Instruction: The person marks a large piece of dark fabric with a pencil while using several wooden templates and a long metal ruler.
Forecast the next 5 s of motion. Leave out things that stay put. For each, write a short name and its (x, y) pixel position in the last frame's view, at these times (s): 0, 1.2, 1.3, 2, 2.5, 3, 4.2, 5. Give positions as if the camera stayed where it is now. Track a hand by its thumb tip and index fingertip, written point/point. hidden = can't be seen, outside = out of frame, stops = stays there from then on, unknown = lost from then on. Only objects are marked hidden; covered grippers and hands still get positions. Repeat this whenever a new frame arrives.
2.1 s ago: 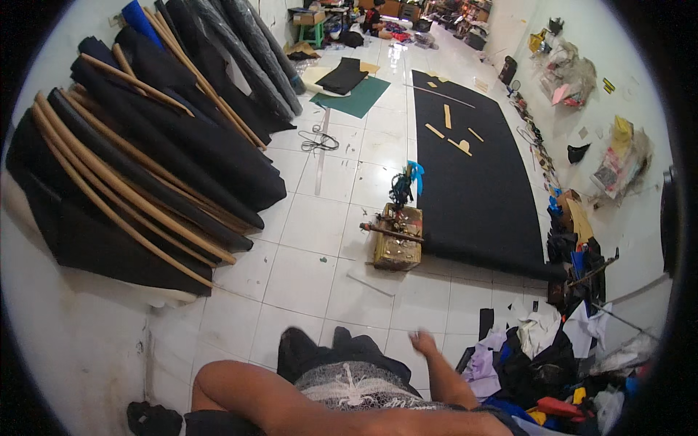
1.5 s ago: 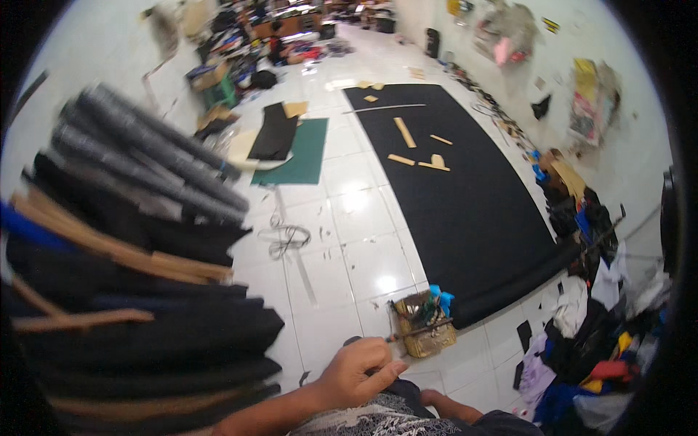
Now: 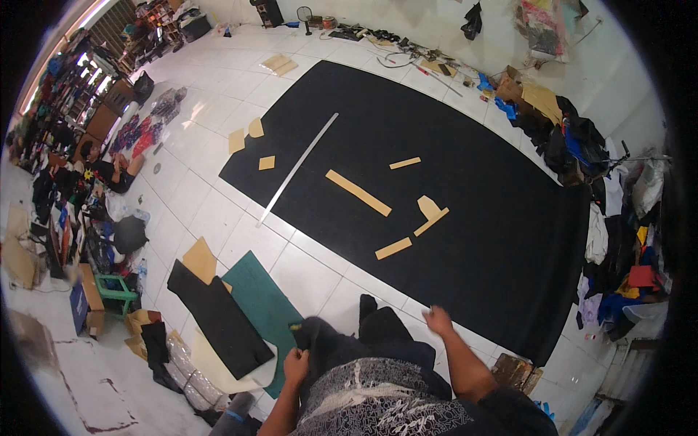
short narrow tan template strip: (405, 163) (405, 163) (405, 163) (405, 163) (405, 163) (412, 167) (434, 215) (434, 215)
left hand: (306, 352)/(303, 355) (245, 227)/(246, 237) (245, 227)/(245, 237) (322, 172)/(332, 171) (339, 164)/(340, 165) (362, 143)/(359, 154) (347, 159)/(352, 161) (360, 166)/(363, 165)
right hand: (421, 313)/(429, 317) (305, 235)/(307, 246) (305, 234)/(306, 244) (367, 120)/(367, 123) (408, 122)/(411, 127) (389, 178)/(397, 171) (385, 210)/(392, 207) (380, 202)/(389, 198)

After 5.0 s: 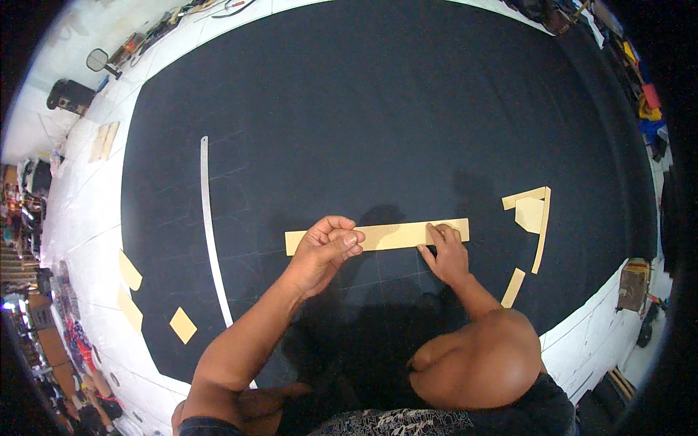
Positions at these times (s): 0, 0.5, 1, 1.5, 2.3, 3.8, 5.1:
long wide tan template strip: (377, 237) (346, 241) (341, 227) (348, 225) (376, 225) (364, 226) (378, 223)
left hand: (350, 237)/(351, 227) (239, 388)/(243, 382) (278, 418)/(278, 418) (293, 263)/(282, 240) (319, 264)/(306, 238) (313, 267)/(298, 241) (320, 266)/(304, 239)
right hand: (421, 248)/(431, 225) (404, 260)/(410, 237) (400, 235)/(405, 209) (413, 215)/(408, 197) (357, 253)/(359, 229) (351, 253)/(363, 225) (361, 251)/(369, 223)

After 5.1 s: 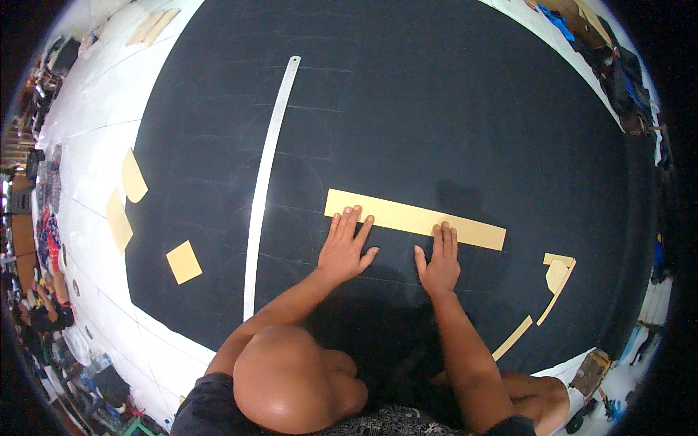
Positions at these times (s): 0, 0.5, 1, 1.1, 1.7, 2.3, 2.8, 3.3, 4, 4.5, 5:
thin yellow pencil: hidden hidden hidden hidden (464, 231) (349, 192) (341, 192) (399, 207) (459, 219) (453, 219) (479, 225)
left hand: (375, 249)/(371, 216) (376, 249)/(371, 215) (388, 252)/(392, 219) (396, 257)/(403, 224) (411, 265)/(416, 224) (416, 252)/(420, 226) (414, 254)/(420, 226) (411, 269)/(408, 230) (408, 268)/(412, 224) (423, 260)/(431, 229) (433, 265)/(427, 226)
right hand: (418, 249)/(438, 226) (419, 249)/(439, 226) (415, 248)/(435, 227) (414, 248)/(434, 226) (455, 217)/(456, 217) (347, 191)/(346, 187) (341, 192)/(337, 187) (398, 209)/(396, 206) (456, 218)/(453, 215) (451, 218)/(447, 216) (476, 226)/(473, 221)

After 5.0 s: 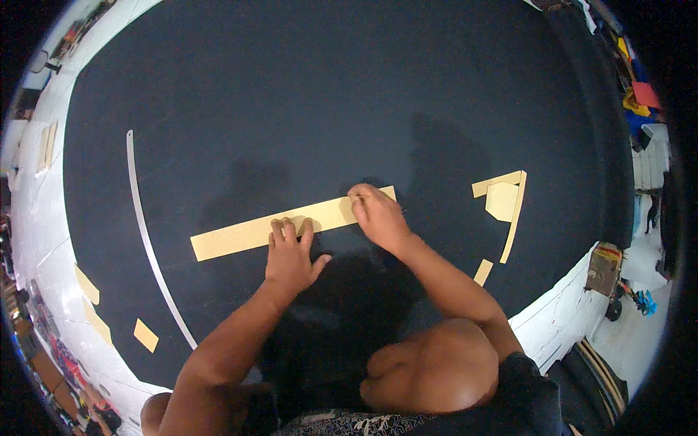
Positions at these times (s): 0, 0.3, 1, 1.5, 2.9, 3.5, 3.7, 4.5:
long wide tan template strip: (293, 221) (296, 221) (299, 217) (293, 219) (296, 217) (292, 218) (296, 217) (200, 200)
thin yellow pencil: (359, 196) (402, 187) (404, 188) (408, 185) (408, 211) (369, 294) (367, 300) (371, 295)
left hand: (328, 258)/(305, 221) (324, 257)/(309, 217) (328, 256)/(317, 214) (327, 257)/(315, 214) (329, 258)/(316, 213) (319, 249)/(300, 217) (315, 248)/(294, 219) (207, 223)/(194, 191)
right hand: (354, 199)/(352, 193) (394, 185)/(393, 183) (401, 184)/(403, 182) (409, 185)/(406, 181) (405, 212)/(405, 206) (360, 302)/(360, 293) (356, 314)/(355, 305) (363, 305)/(363, 298)

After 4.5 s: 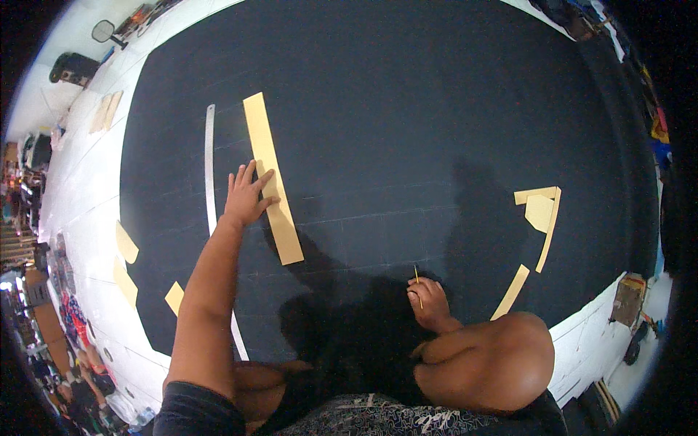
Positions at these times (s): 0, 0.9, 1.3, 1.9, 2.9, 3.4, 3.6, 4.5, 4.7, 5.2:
long wide tan template strip: (270, 178) (273, 153) (273, 147) (273, 146) (270, 146) (271, 147) (293, 142) (292, 143) (292, 142) (319, 139)
thin yellow pencil: (418, 287) (430, 287) (560, 264) (639, 293) (623, 288) (623, 287) (618, 284) (609, 288) stops
left hand: (274, 199)/(267, 169) (276, 203)/(272, 162) (271, 197)/(269, 155) (270, 198)/(269, 157) (266, 199)/(267, 155) (267, 204)/(270, 156) (290, 201)/(291, 151) (290, 200)/(290, 151) (290, 199)/(290, 151) (316, 198)/(314, 149)
right hand: (409, 295)/(409, 289) (422, 296)/(424, 292) (551, 266)/(557, 248) (625, 288)/(622, 279) (616, 303)/(606, 287) (617, 297)/(609, 280) (613, 300)/(603, 281) (606, 299)/(596, 280) (600, 307)/(590, 286) (597, 314)/(594, 295)

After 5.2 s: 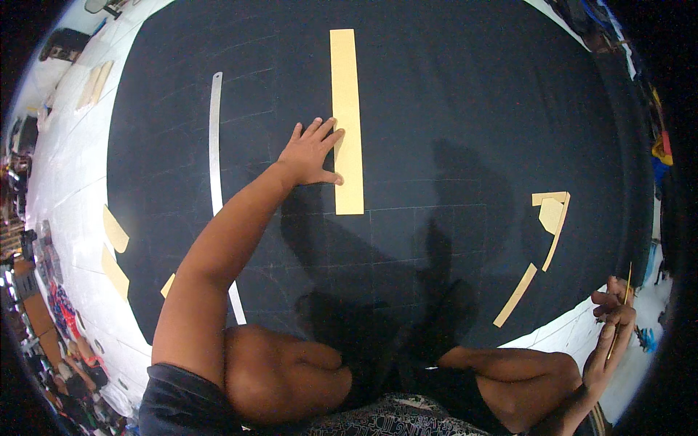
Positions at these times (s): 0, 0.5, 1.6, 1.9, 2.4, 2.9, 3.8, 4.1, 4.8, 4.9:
long wide tan template strip: (347, 120) (345, 117) (354, 121) (373, 119) (370, 118) (396, 117) (418, 119) (418, 120) (438, 121) (441, 121)
thin yellow pencil: (623, 307) (619, 313) (624, 316) (624, 317) (626, 314) (629, 315) (622, 306) (624, 300) (623, 294) (624, 292)
left hand: (340, 184)/(340, 130) (335, 179)/(336, 127) (351, 183)/(351, 131) (366, 181)/(366, 128) (363, 181)/(364, 128) (387, 179)/(386, 126) (412, 177)/(410, 126) (410, 177)/(409, 126) unknown
right hand: (613, 324)/(609, 307) (612, 325)/(606, 320) (619, 324)/(615, 310) (617, 326)/(613, 315) (617, 326)/(613, 319) (619, 324)/(613, 319) (616, 312)/(612, 312) (617, 310)/(613, 310) (617, 303)/(613, 304) (617, 301)/(614, 303)

